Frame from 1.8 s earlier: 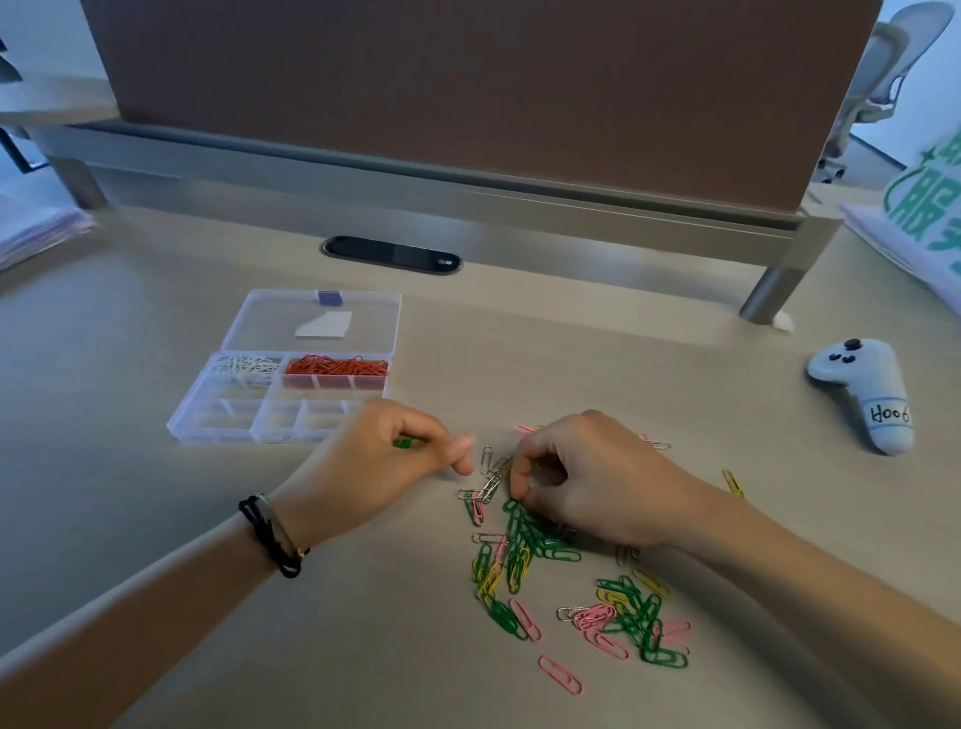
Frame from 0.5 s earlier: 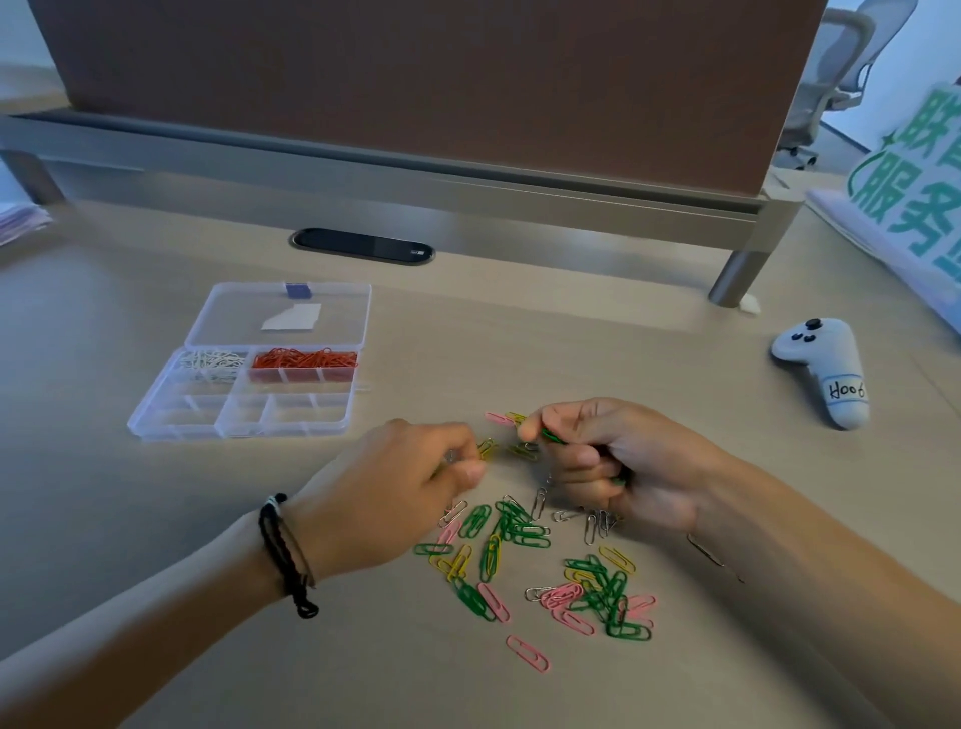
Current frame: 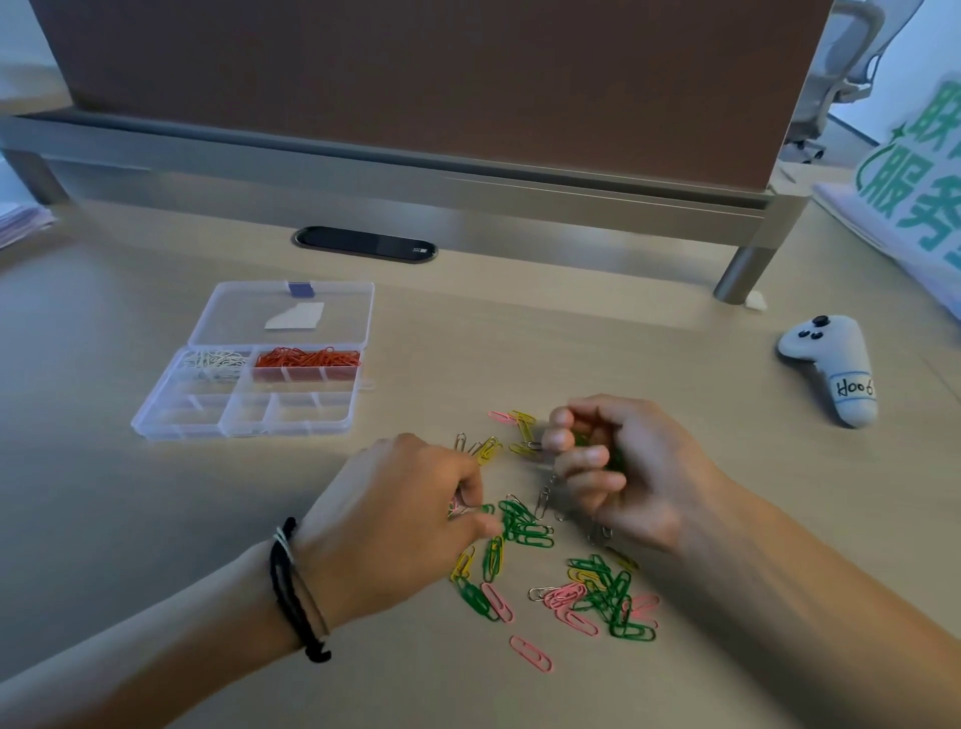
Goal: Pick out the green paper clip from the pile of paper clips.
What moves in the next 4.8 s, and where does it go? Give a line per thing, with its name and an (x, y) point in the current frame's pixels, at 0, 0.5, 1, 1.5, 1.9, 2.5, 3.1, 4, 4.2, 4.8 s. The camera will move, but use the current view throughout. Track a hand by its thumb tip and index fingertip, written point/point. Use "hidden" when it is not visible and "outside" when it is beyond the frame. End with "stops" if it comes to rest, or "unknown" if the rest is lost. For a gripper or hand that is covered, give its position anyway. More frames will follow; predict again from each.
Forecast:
large bunch of green paper clips: hidden hidden (410, 456) (404, 459) (408, 470) (424, 498) (418, 487) (407, 468) (402, 508) (417, 510)
small bunch of green paper clips: (592, 445) hidden hidden hidden hidden (564, 450) (577, 468) (599, 497) (610, 492) (609, 513)
left hand: (514, 508)/(480, 506) (483, 478)/(483, 486) (449, 428)/(445, 447) (448, 426)/(427, 445) (458, 433)/(442, 457) (469, 471)/(501, 487) (518, 509)/(500, 490) (437, 434)/(437, 456) (461, 459)/(425, 490) (492, 474)/(451, 508)
right hand: (567, 407)/(576, 416) (518, 481)/(532, 484) (511, 473)/(538, 467) (484, 496)/(536, 482) (497, 496)/(542, 481) (553, 452)/(558, 473) (565, 519)/(559, 524) (550, 474)/(567, 492) (538, 454)/(589, 485) (553, 527)/(570, 527)

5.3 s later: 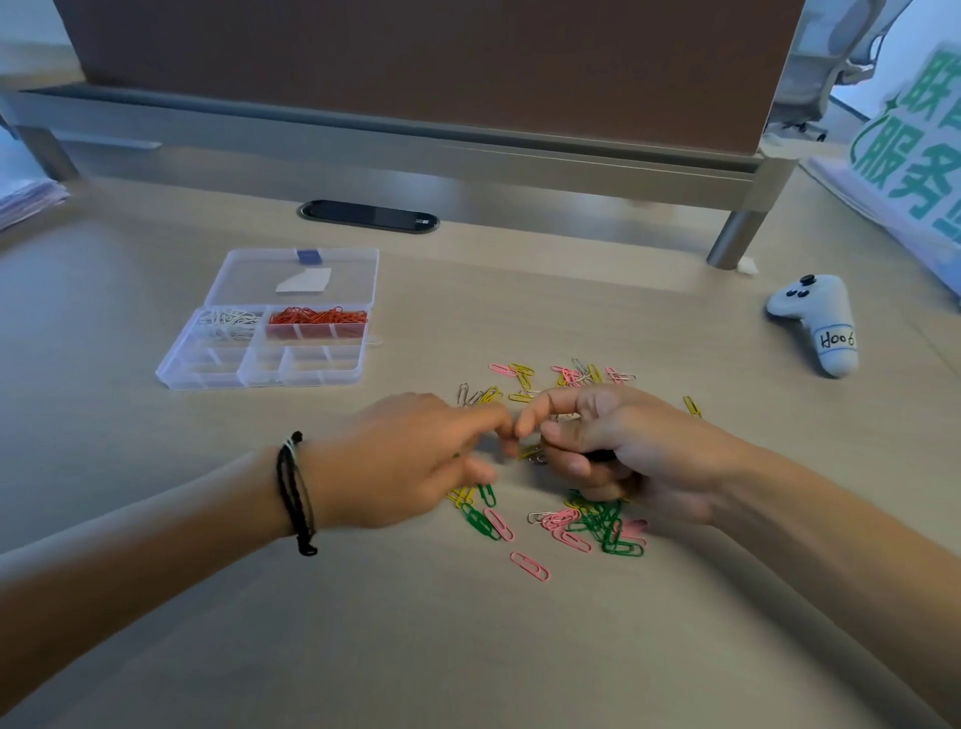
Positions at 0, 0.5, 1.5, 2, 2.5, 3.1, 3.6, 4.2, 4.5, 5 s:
large bunch of green paper clips: hidden hidden (374, 413) hidden hidden hidden (359, 392) (375, 400) (382, 403) hidden
small bunch of green paper clips: (601, 455) hidden hidden hidden hidden (537, 389) hidden hidden hidden hidden
left hand: (498, 466)/(513, 453) (468, 444)/(483, 444) (419, 390)/(425, 391) (424, 417)/(432, 447) (423, 461)/(409, 471) (433, 431)/(427, 440) (416, 355)/(395, 382) (424, 374)/(445, 396) (431, 370)/(426, 406) (457, 423)/(458, 410)
right hand: (536, 429)/(529, 442) (490, 503)/(532, 484) (477, 502)/(526, 482) (417, 518)/(496, 508) (481, 471)/(507, 489) (519, 382)/(534, 400) (453, 413)/(460, 408) (476, 368)/(474, 363) (493, 400)/(492, 387) (488, 392)/(493, 385)

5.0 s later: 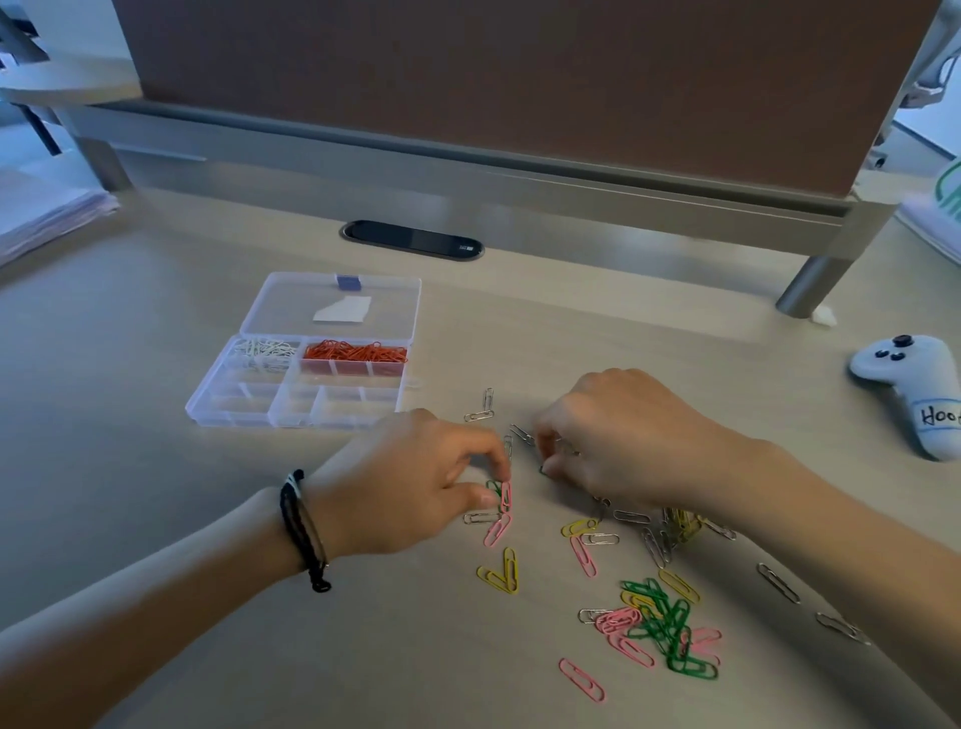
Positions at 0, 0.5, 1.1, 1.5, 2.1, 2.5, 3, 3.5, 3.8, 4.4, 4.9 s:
large bunch of green paper clips: hidden hidden (496, 464) (576, 499) (564, 496) (555, 494) (555, 505) (561, 500) (565, 497) (572, 491) (592, 550)
small bunch of green paper clips: hidden hidden (713, 504) (732, 518) (763, 541) (785, 558) hidden hidden hidden hidden hidden
left hand: (500, 490)/(502, 474) (481, 461)/(466, 471) (539, 443)/(537, 461) (647, 517)/(629, 545) (638, 550)/(631, 551) (594, 455)/(593, 484) (615, 514)/(632, 553) (673, 621)/(681, 610) (683, 611)/(666, 605) (598, 459)/(618, 488) (668, 510)/(655, 540)
right hand: (536, 455)/(541, 444) (547, 437)/(557, 442) (633, 474)/(620, 501) (676, 600)/(648, 566) (693, 557)/(712, 569) (748, 518)/(765, 548) (669, 534)/(694, 540) (714, 538)/(746, 566) (723, 572)/(719, 612) (686, 589)/(742, 607) (688, 591)/(745, 610)

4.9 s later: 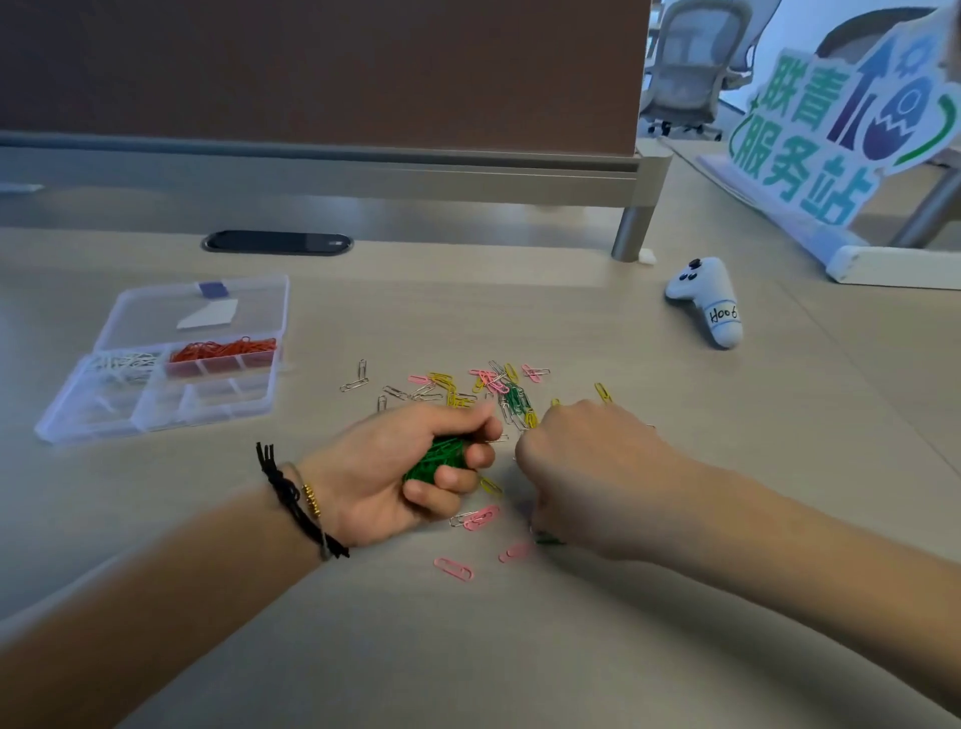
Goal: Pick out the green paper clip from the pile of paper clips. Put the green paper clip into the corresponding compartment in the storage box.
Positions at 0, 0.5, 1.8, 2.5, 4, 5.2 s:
large bunch of green paper clips: (440, 457) hidden (433, 488) hidden hidden (231, 308)
left hand: (496, 411)/(488, 436) (565, 538)/(550, 531) (515, 463)/(523, 495) (508, 487)/(500, 493) (501, 450)/(498, 461) (215, 285)/(207, 275)
right hand: (534, 479)/(562, 473) (600, 446)/(614, 467) (558, 454)/(570, 458) (554, 373)/(586, 398) (552, 360)/(564, 371) (265, 223)/(228, 191)

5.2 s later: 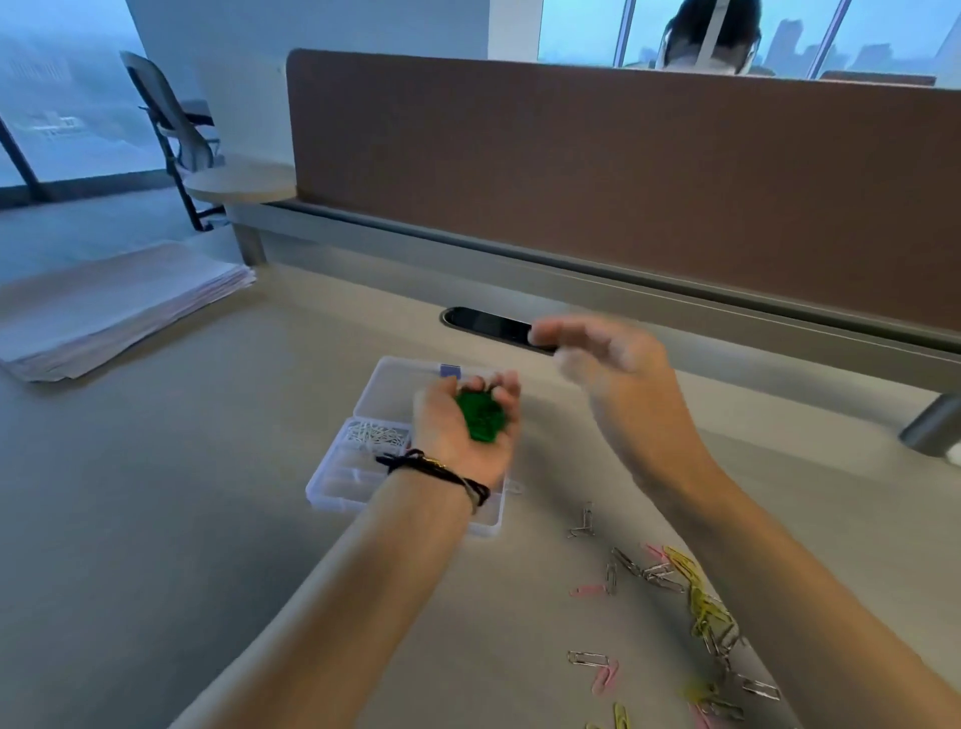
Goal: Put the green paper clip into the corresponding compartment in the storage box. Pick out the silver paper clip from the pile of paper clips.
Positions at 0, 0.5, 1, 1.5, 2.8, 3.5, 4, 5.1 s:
large bunch of green paper clips: (480, 413) (437, 386) (435, 392) (467, 422) (467, 470) (445, 474) stops
few green paper clips: (784, 627) (784, 627) (784, 627) (784, 627) (784, 627) (784, 627) (784, 627) (759, 631)
left hand: (472, 388)/(478, 386) (458, 348)/(469, 404) (466, 359)/(476, 410) (453, 349)/(487, 412) (455, 352)/(461, 418) (432, 360)/(472, 423) (429, 358)/(474, 429) (774, 625)/(779, 611)
right hand: (558, 360)/(533, 323) (460, 527)/(483, 464) (479, 505)/(487, 444) (483, 541)/(494, 433) (467, 540)/(495, 422) (462, 543)/(487, 430) (463, 544)/(490, 424) (844, 660)/(834, 643)

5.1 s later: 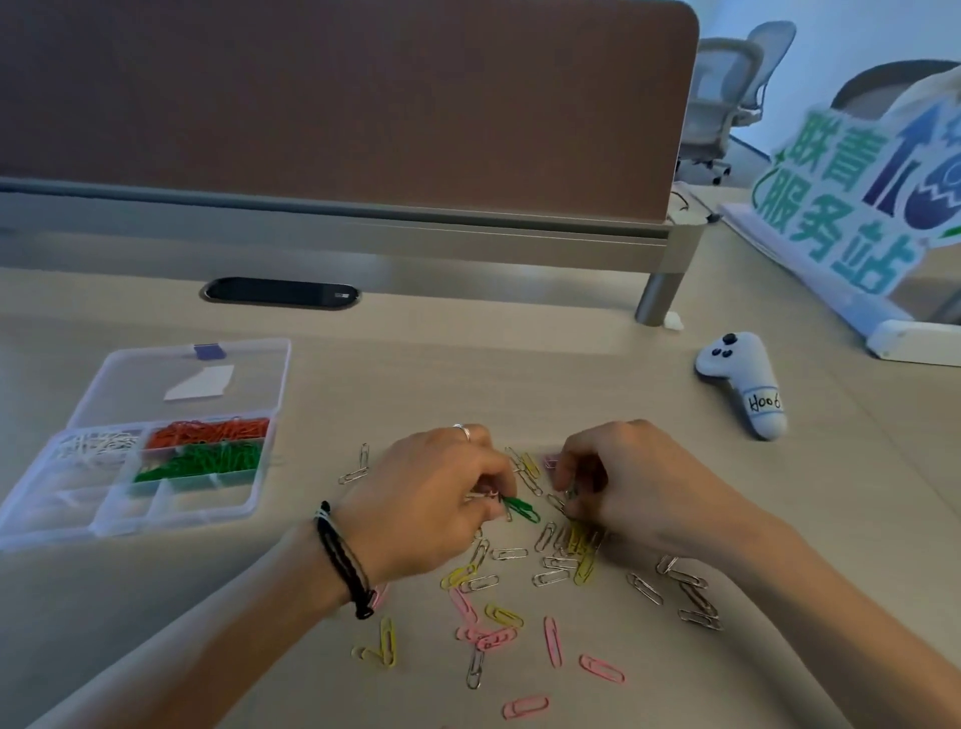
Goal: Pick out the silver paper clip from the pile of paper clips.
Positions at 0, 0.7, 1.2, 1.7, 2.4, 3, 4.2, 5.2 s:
few green paper clips: (518, 507) (487, 459) (463, 424) (142, 428) hidden hidden hidden hidden
silver paper clips: (357, 466) (357, 466) (357, 466) (357, 466) (357, 466) (357, 466) (344, 444) hidden
left hand: (516, 498)/(524, 485) (494, 504)/(511, 506) (460, 431)/(478, 409) (149, 421)/(167, 406) (134, 445)/(153, 435) (282, 478)/(304, 470) (340, 412)/(358, 388) (437, 469)/(427, 452)
right hand: (578, 505)/(568, 495) (564, 455)/(566, 463) (540, 456)/(535, 468) (305, 438)/(303, 456) (208, 438)/(182, 447) (363, 457)/(337, 461) (434, 419)/(422, 438) (458, 415)/(494, 426)

